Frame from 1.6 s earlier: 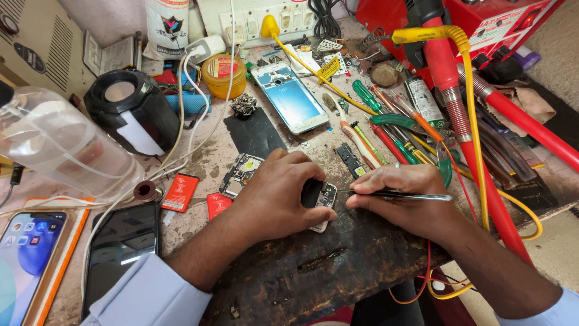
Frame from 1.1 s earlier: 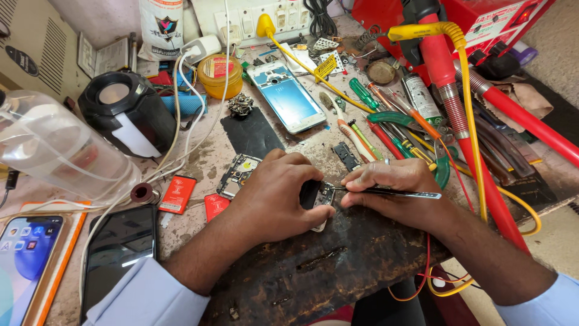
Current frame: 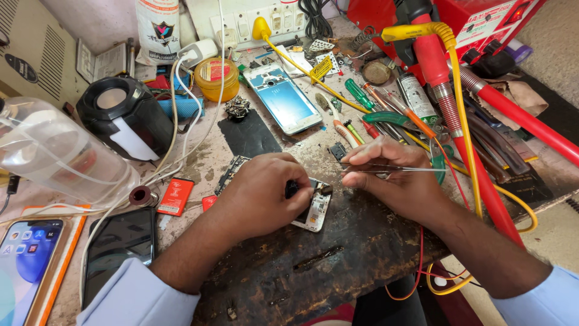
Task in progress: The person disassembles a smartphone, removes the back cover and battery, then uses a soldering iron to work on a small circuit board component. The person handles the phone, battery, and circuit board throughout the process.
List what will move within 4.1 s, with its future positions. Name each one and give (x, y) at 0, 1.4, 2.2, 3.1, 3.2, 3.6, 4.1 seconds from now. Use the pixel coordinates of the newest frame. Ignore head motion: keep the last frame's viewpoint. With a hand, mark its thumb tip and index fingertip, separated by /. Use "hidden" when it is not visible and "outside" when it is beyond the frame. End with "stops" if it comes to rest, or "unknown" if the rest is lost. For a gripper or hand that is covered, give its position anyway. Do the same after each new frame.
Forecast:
opened smartphone with black battery: (274, 194) (278, 197) (278, 197) (278, 197) (278, 197) (278, 197) (240, 215)
small circuit board: (323, 188) (340, 167) (337, 170) (308, 140) (309, 141) (319, 155) (300, 162)
black metal tweezers: (394, 169) (406, 169) (397, 179) (369, 169) (358, 166) (345, 174) (345, 174)
left hand: (308, 194)/(303, 189) (322, 174)/(329, 179) (321, 174)/(324, 180) (293, 149)/(300, 145) (294, 152)/(300, 145) (297, 157)/(301, 153) (283, 165)/(284, 153)
right hand: (350, 180)/(353, 165) (360, 162)/(365, 152) (350, 168)/(358, 160) (350, 165)/(352, 153) (364, 167)/(342, 156) (340, 184)/(336, 162) (274, 256)/(284, 204)

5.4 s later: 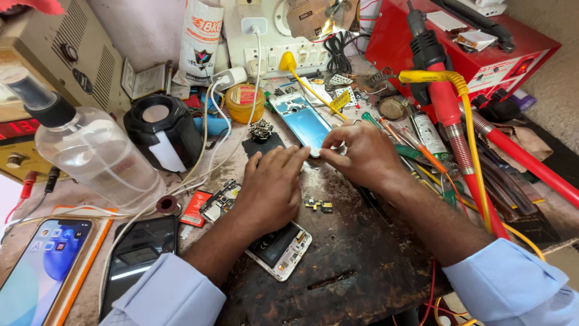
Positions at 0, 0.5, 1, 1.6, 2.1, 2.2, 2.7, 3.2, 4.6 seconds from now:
white and blue phone frame: (303, 122) (309, 115) stops
small round solder tin: hidden (314, 147) (315, 146) (301, 164) (300, 165) (300, 165) (304, 164) (305, 164) (307, 160)
yellow soldering iron: (417, 77) (417, 77) (417, 77) (410, 74) (379, 116) (368, 122) (360, 124) (363, 122) (454, 124)
left hand: (294, 184)/(304, 145) (302, 178)/(304, 155) (325, 155)/(301, 131) (303, 185)/(293, 122) (304, 184)/(279, 122) (302, 182)/(279, 124) (301, 181)/(281, 123) (303, 181)/(283, 123) (319, 213)/(312, 197)
right hand: (315, 155)/(324, 148) (329, 152)/(339, 146) (330, 146)/(337, 142) (393, 73)/(405, 62) (386, 107)/(380, 113) (376, 115)/(371, 119) (364, 127)/(359, 128) (367, 123)/(362, 126) (492, 104)/(470, 130)

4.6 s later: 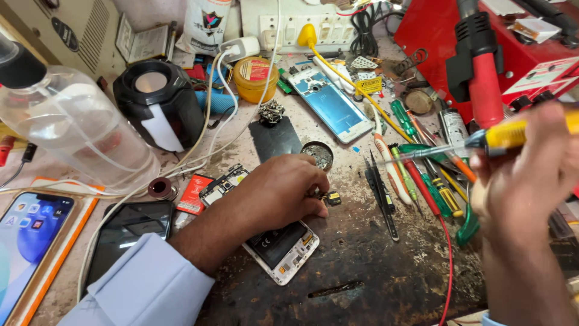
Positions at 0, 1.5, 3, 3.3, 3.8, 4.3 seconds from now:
yellow soldering iron: (508, 135) (347, 209) (363, 238) (361, 239) (360, 239) (365, 241)
left hand: (325, 215)/(319, 196) (346, 173)/(349, 202) (379, 233)/(376, 237) (375, 235)/(373, 240) (379, 243)/(364, 247) (381, 245)/(364, 250)
right hand: (548, 111)/(511, 138) (409, 275)/(404, 246) (417, 199)/(419, 167) (424, 179)/(423, 173) (395, 139)/(392, 126) (394, 135)/(393, 128)

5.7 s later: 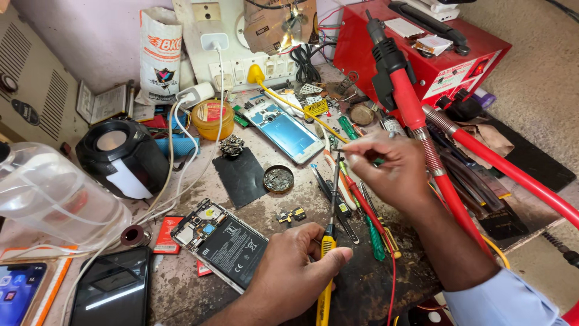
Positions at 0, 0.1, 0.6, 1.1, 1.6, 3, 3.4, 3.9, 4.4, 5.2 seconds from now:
yellow soldering iron: (327, 252) (326, 251) (329, 250) (327, 242) (318, 236) (315, 236) stops
small thin metal blade: (339, 150) (341, 140) (342, 139) (335, 145) (347, 139) (345, 140) (338, 143) (343, 139) (344, 145) (342, 140)
left hand: (348, 253)/(322, 257) (344, 254)/(317, 261) (346, 246)/(341, 257) (335, 233)/(343, 244) (321, 227)/(337, 228) (316, 225)/(334, 229) (315, 222)/(332, 227) (315, 225)/(332, 229) (317, 225)/(333, 229) (330, 232)/(322, 219)
right hand: (349, 152)/(344, 148) (354, 148)/(352, 141) (353, 147)/(351, 140) (347, 150)/(346, 143) (356, 139)/(358, 135) (353, 145)/(354, 140) (350, 152)/(352, 148) (358, 148)/(355, 138) (355, 151)/(350, 144) (366, 138)/(366, 131)

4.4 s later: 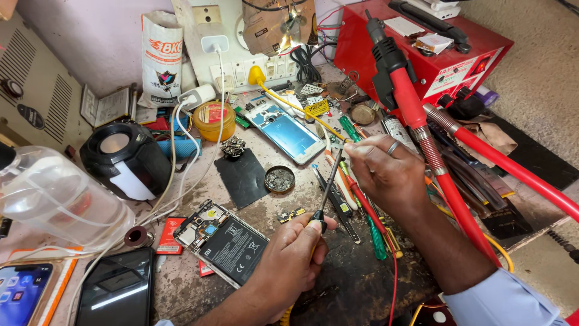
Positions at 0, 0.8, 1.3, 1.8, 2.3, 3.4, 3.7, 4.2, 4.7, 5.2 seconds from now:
left hand: (317, 225)/(333, 230) (330, 232)/(323, 220) (315, 220)/(322, 228) (316, 220)/(321, 233) (316, 221)/(323, 232) (316, 219)/(324, 235) (311, 218)/(325, 235) (304, 218)/(322, 235) (299, 215)/(317, 233) (295, 212)/(315, 234)
right hand: (354, 153)/(348, 146) (364, 139)/(364, 132) (352, 148)/(352, 141) (350, 147)/(350, 142) (353, 143)/(354, 143) (353, 144)/(355, 143) (353, 144)/(354, 143) stops

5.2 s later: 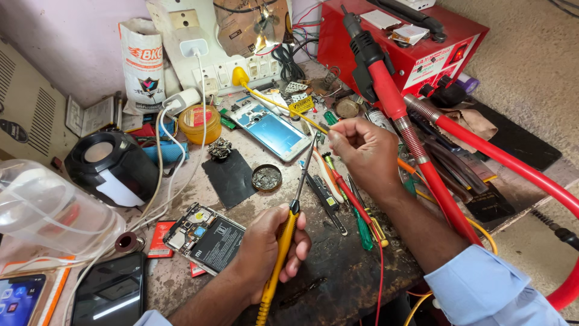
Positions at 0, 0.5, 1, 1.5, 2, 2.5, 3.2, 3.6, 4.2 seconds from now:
left hand: (280, 206)/(301, 226) (309, 213)/(307, 222) (310, 218)/(308, 228) (312, 217)/(307, 229) (312, 216)/(308, 230) (309, 214)/(306, 229) (303, 211)/(308, 225) (306, 213)/(310, 223) (307, 214)/(311, 219)
right hand: (332, 137)/(331, 135) (340, 131)/(339, 126) (333, 137)/(336, 135) (335, 138)/(337, 136) (335, 139)/(335, 135) (333, 139)/(334, 135) (334, 139)/(336, 134) (336, 139)/(338, 135) (340, 137)/(342, 134)

